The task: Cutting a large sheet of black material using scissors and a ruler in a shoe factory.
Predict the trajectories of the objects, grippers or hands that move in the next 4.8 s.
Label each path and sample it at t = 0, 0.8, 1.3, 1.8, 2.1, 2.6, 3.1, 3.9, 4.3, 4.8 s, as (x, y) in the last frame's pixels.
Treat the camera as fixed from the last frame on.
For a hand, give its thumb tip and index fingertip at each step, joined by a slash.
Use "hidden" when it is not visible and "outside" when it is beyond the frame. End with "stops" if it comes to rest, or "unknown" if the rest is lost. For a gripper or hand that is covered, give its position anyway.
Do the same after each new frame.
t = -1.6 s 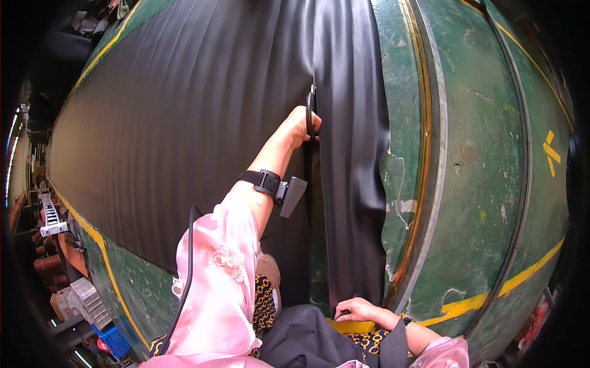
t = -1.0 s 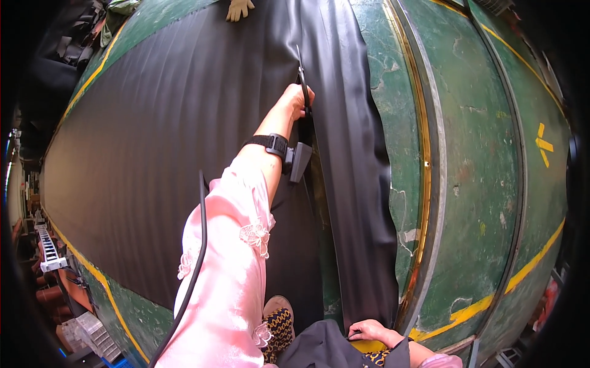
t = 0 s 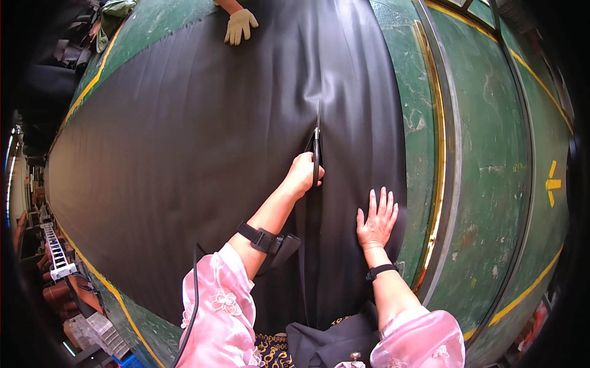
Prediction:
black-handled scissors: (317, 147) (310, 83) (310, 62) (307, 37) (312, 41) (312, 41) (308, 42) (306, 26) (307, 20) (306, 0)
left hand: (321, 174)/(320, 168) (316, 109)/(310, 105) (312, 84)/(306, 80) (315, 56)/(310, 54) (320, 56)/(316, 55) (318, 58)/(315, 56) (315, 57)/(310, 54) (319, 40)/(322, 37) (317, 36)/(314, 31) (316, 14)/(310, 10)
right hand: (360, 210)/(374, 190) (354, 215)/(368, 195) (354, 223)/(366, 203) (359, 223)/(372, 203) (366, 208)/(377, 190) (376, 101)/(386, 84) (376, 104)/(387, 87) stops

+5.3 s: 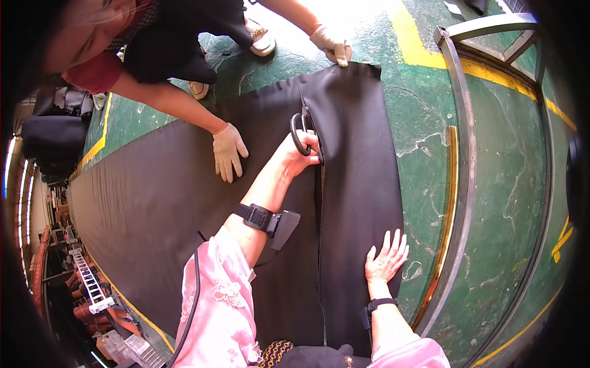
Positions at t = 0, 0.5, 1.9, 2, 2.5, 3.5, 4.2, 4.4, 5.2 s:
black-handled scissors: (304, 121) (301, 110) (307, 104) (306, 103) (302, 92) (279, 296) (281, 287) (275, 287) (274, 361)
left hand: (318, 148)/(311, 143) (312, 132)/(305, 130) (321, 118)/(318, 117) (319, 116)/(318, 116) (319, 102)/(320, 101) (279, 304)/(268, 294) (280, 296)/(268, 289) (277, 292)/(265, 287) (273, 367)/(270, 362)

